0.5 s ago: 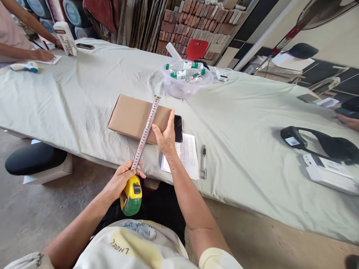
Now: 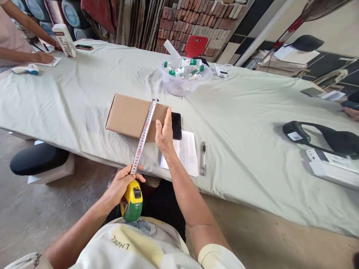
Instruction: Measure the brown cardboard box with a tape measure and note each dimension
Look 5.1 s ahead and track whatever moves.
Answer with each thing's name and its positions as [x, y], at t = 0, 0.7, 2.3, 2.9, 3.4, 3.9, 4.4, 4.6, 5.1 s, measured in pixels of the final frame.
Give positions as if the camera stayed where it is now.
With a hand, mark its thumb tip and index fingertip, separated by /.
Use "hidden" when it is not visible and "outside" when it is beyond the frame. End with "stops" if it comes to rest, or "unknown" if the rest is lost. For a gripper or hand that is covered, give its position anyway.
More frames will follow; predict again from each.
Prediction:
yellow and green tape measure: [132, 200] [136, 201] [84, 164] [79, 142] [79, 147] [75, 141] [81, 135] [79, 140] [86, 178]
right hand: [158, 120]/[167, 107] [159, 121]/[167, 107] [184, 123]/[181, 118] [168, 111]/[161, 111] [162, 106]/[159, 113] [158, 121]/[158, 113] [158, 122]/[159, 114] [159, 121]/[159, 114] [155, 135]/[159, 112]

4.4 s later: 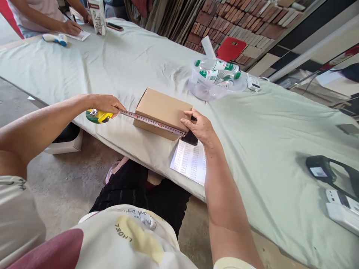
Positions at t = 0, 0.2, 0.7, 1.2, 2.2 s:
yellow and green tape measure: [100, 116] [98, 121] [99, 159] [125, 181] [140, 192]
left hand: [115, 114]/[121, 119] [114, 120]/[122, 124] [114, 148]/[120, 147] [139, 161]/[142, 160] [152, 169]/[151, 167]
right hand: [180, 121]/[182, 113] [181, 120]/[182, 112] [175, 133]/[183, 110] [180, 125]/[184, 114] [185, 107]/[181, 110]

